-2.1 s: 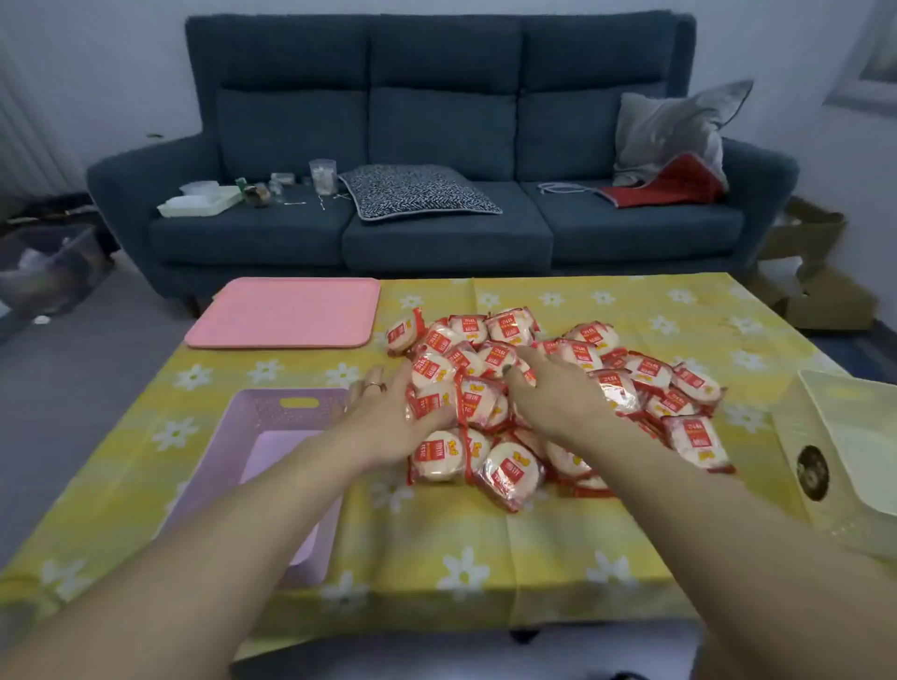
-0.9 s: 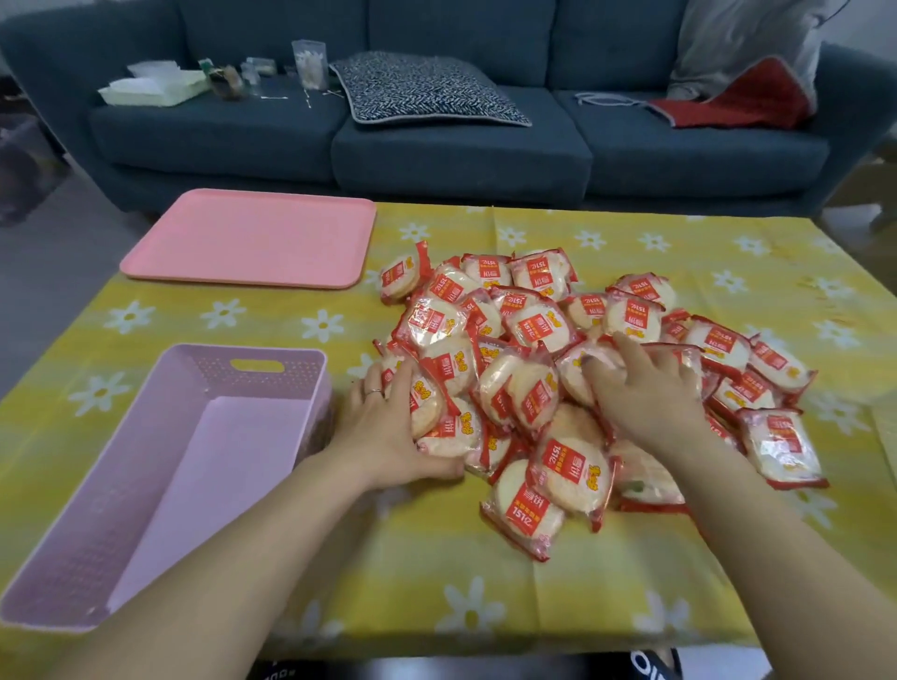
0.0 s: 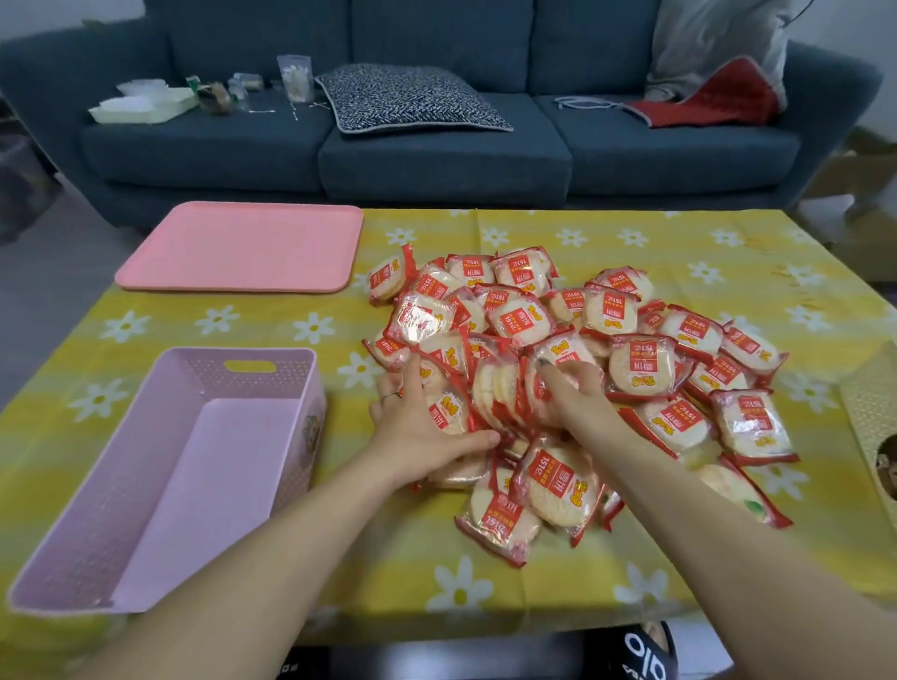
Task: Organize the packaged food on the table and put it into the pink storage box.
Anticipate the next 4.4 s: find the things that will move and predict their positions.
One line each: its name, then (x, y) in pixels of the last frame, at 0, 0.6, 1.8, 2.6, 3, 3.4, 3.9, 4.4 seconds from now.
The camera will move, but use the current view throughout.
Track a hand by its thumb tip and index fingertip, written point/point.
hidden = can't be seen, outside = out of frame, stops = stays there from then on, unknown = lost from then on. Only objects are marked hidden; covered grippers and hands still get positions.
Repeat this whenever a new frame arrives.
bunch of red-wrapped rice cracker packets: (488, 393) (477, 382) (183, 343) (268, 478) stops
bunch of red-wrapped rice cracker packets: (530, 491) (530, 491) (530, 491) (530, 491) (530, 491) (502, 510) (496, 500) (485, 494)
left hand: (500, 435)/(413, 349) (510, 401)/(449, 345) (208, 356)/(179, 307) (168, 453)/(170, 401) (227, 410)/(215, 374) (479, 598)/(461, 446) (493, 585)/(464, 449) (464, 502)/(423, 461)
right hand: (538, 361)/(553, 363) (506, 349)/(470, 367) (185, 270)/(159, 319) (438, 379)/(452, 370) (487, 393)/(503, 384) (522, 444)/(554, 414) (501, 487)/(536, 431) (514, 495)/(545, 445)

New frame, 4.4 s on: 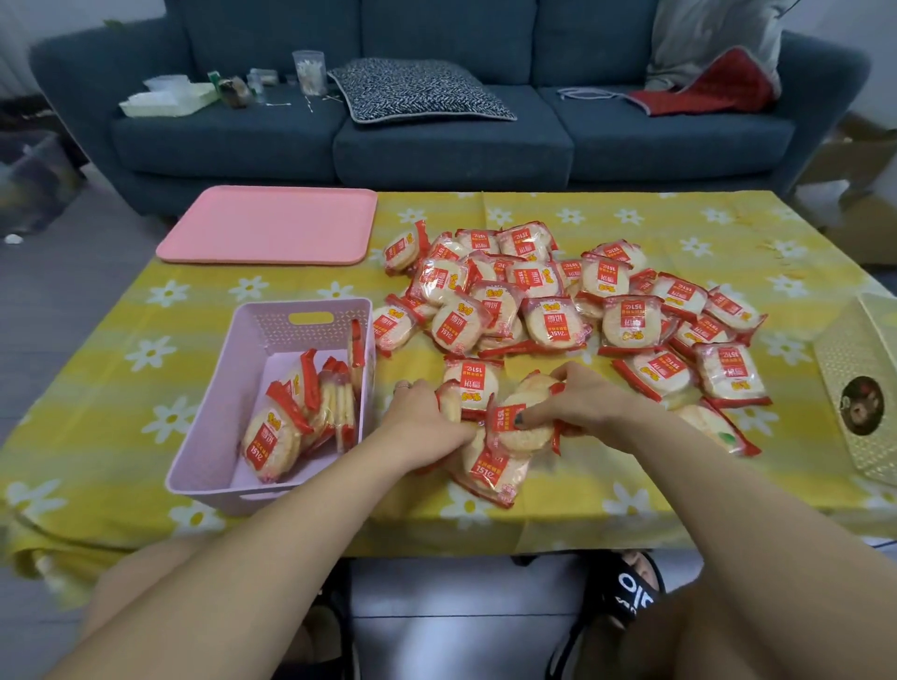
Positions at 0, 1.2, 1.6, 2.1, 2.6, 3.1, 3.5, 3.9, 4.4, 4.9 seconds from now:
bunch of red-wrapped rice cracker packets: (491, 425) (476, 368) (467, 334) (259, 440) (264, 430) stops
red-wrapped rice cracker packet: hidden hidden hidden hidden hidden (542, 312) (523, 314) (524, 312) (337, 295) (307, 297)
red-wrapped rice cracker packet: hidden hidden hidden hidden (442, 326) (460, 319) (479, 309) (477, 294) (278, 321) (250, 350)
left hand: (472, 430)/(436, 401) (460, 330)/(471, 344) (448, 291)/(461, 311) (264, 440)/(266, 407) (417, 337)/(390, 286) (481, 324)/(438, 302) (501, 295)/(483, 309) (497, 280)/(475, 289) (306, 309)/(280, 284) (270, 342)/(255, 319)
right hand: (516, 424)/(543, 387) (481, 359)/(495, 343) (481, 325)/(477, 318) (293, 393)/(322, 388) (465, 312)/(484, 288) (527, 299)/(551, 301) (514, 290)/(517, 303) (502, 289)/(501, 291) (348, 275)/(352, 255) (333, 277)/(328, 262)

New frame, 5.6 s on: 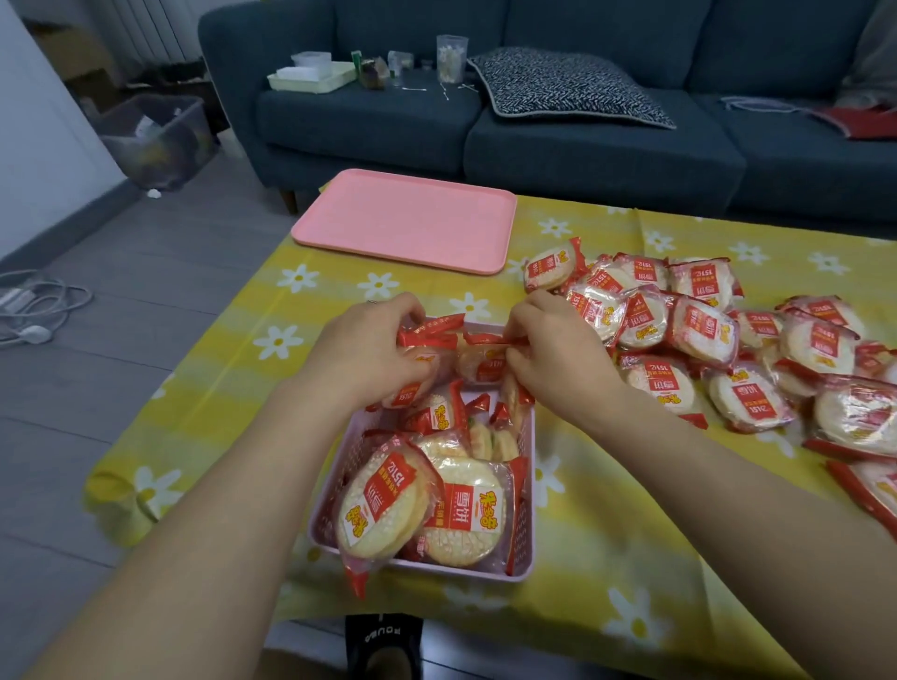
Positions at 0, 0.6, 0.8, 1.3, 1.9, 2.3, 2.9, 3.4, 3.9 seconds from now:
red-wrapped rice cracker packet: (418, 367) (418, 355) (417, 337) (404, 297) (413, 314) (436, 345) (425, 352) (424, 359) (424, 366)
red-wrapped rice cracker packet: hidden hidden (444, 316) (482, 315) (495, 309) (503, 297) (466, 318) (423, 344) (431, 355)
left hand: (437, 362)/(425, 326) (435, 344)/(428, 316) (438, 331)/(431, 295) (410, 274)/(397, 268) (407, 316)/(408, 284) (417, 336)/(433, 315) (423, 366)/(406, 320) (394, 333)/(404, 291) (413, 355)/(421, 301)
right hand: (522, 346)/(514, 341) (481, 324)/(461, 274) (468, 332)/(449, 275) (504, 304)/(500, 288) (520, 304)/(524, 274) (533, 295)/(529, 266) (504, 311)/(485, 282) (457, 339)/(442, 317) (493, 337)/(482, 316)

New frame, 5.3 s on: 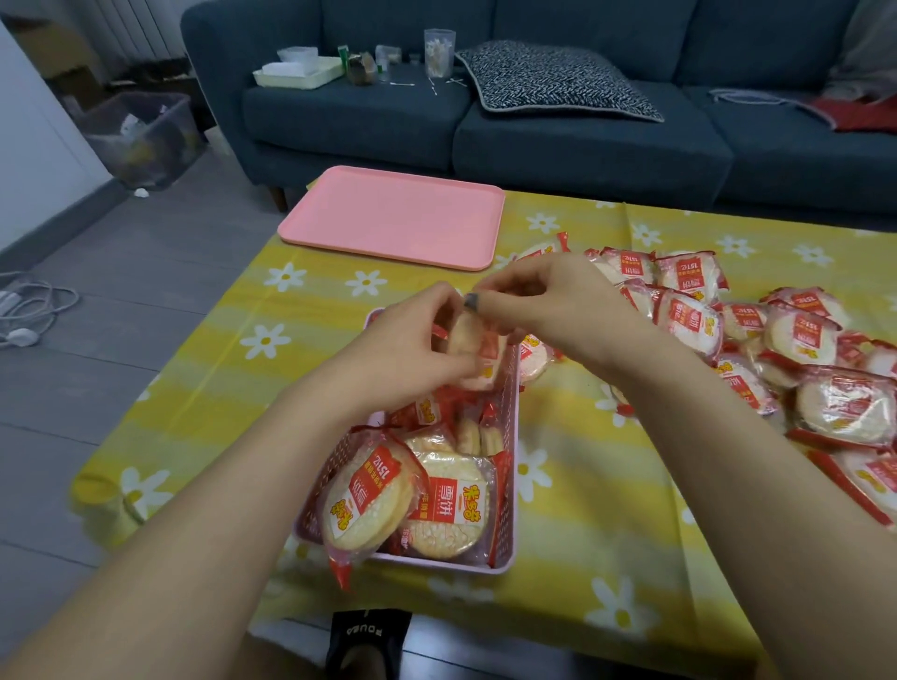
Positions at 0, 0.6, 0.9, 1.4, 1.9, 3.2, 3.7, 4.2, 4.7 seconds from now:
red-wrapped rice cracker packet: (476, 348) (462, 317) (458, 340) (467, 354) (468, 367) hidden hidden (478, 379) (478, 379)
red-wrapped rice cracker packet: (422, 412) (422, 412) (422, 412) (422, 412) (429, 405) (413, 379) (411, 388) stops
red-wrapped rice cracker packet: (491, 437) (491, 437) (491, 437) (491, 437) (491, 437) hidden (475, 388) (467, 327) (449, 323)
left hand: (491, 365)/(467, 331) (452, 312)/(424, 275) (468, 330)/(467, 290) (449, 339)/(459, 307) (419, 403)/(451, 379) (415, 384)/(411, 301) (423, 385)/(425, 303) (485, 358)/(462, 318) (434, 342)/(432, 311)
right hand: (475, 298)/(475, 300) (498, 331)/(497, 272) (474, 328)/(462, 258) (483, 337)/(457, 271) (506, 350)/(490, 336) (456, 401)/(449, 386) (470, 335)/(460, 330) (495, 277)/(491, 304) (486, 318)/(479, 292)

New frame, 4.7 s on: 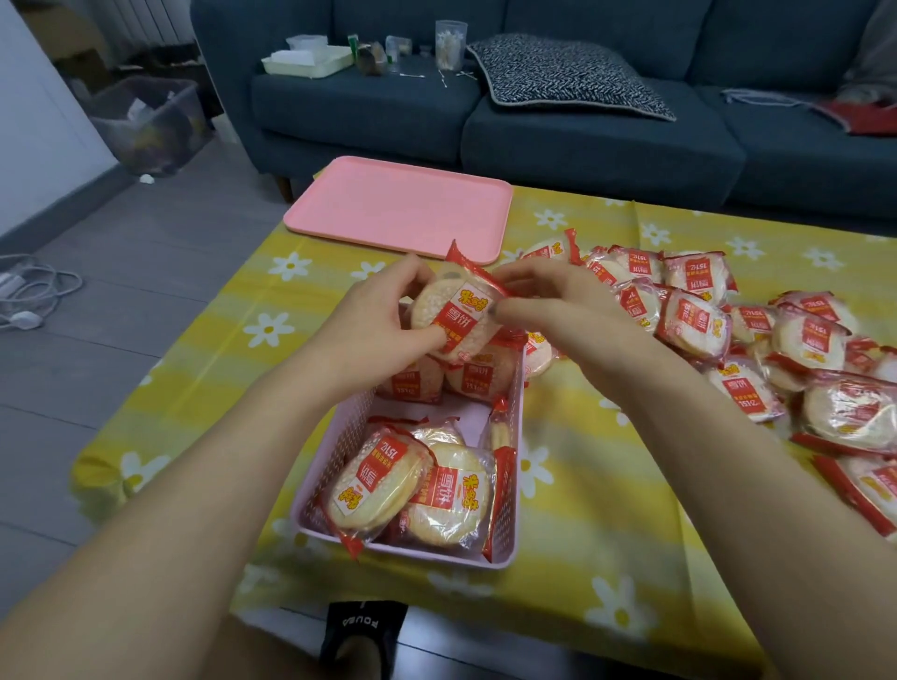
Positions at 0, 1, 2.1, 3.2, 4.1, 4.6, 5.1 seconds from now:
red-wrapped rice cracker packet: (457, 314) (464, 370) (477, 377) (477, 377) hidden hidden hidden
red-wrapped rice cracker packet: (500, 437) (500, 437) hidden (473, 328) (465, 375) (468, 387) (467, 397)
left hand: (439, 335)/(439, 303) (460, 366)/(449, 308) (484, 399)/(458, 308) (479, 360)/(470, 322) (454, 393)/(449, 317) (454, 400)/(448, 303) (451, 408)/(443, 305)
right hand: (493, 312)/(486, 285) (498, 367)/(496, 335) (487, 416)/(492, 415) (486, 300)/(491, 311) (475, 367)/(479, 357) (482, 394)/(489, 311) (485, 410)/(483, 308)

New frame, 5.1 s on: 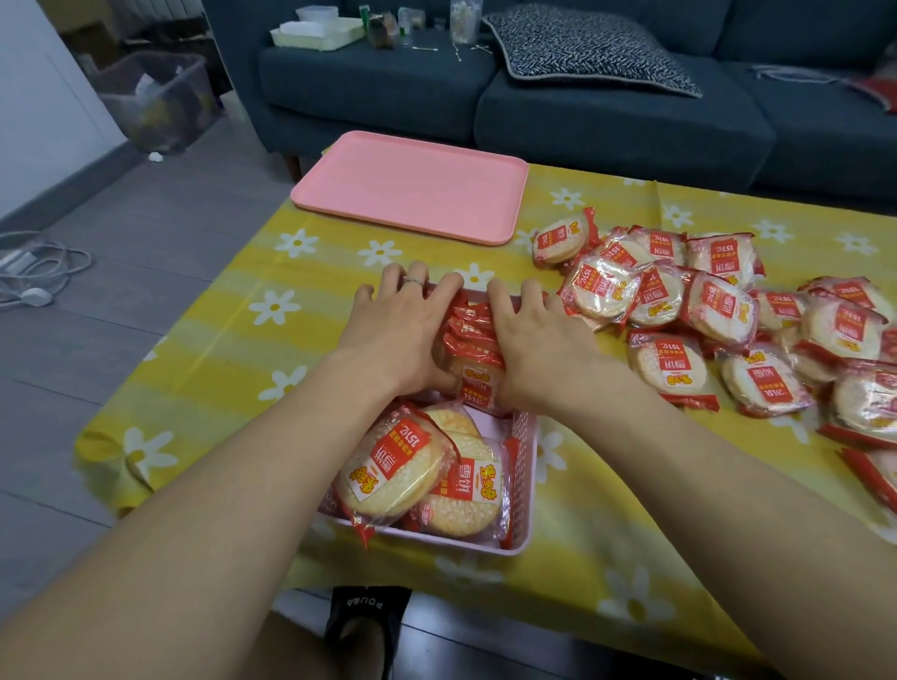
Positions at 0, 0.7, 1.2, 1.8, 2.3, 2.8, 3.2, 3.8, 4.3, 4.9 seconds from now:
red-wrapped rice cracker packet: (395, 464) (395, 464) (394, 471) (408, 323) (411, 344) (417, 341) (425, 356) (426, 360) (426, 358) (435, 359)
left hand: (460, 391)/(455, 283) (445, 366)/(439, 266) (405, 428)/(414, 411) (399, 283)/(392, 274) (409, 341)/(422, 282) (395, 354)/(398, 325) (410, 369)/(449, 291) (394, 368)/(433, 271) (411, 372)/(440, 264) (440, 383)/(453, 272)
right hand: (496, 394)/(497, 287) (507, 379)/(498, 270) (464, 436)/(425, 393) (438, 360)/(444, 311) (446, 340)/(423, 291) (476, 370)/(476, 328) (502, 358)/(495, 339) (499, 357)/(495, 323) (478, 374)/(470, 279) (485, 375)/(485, 272)

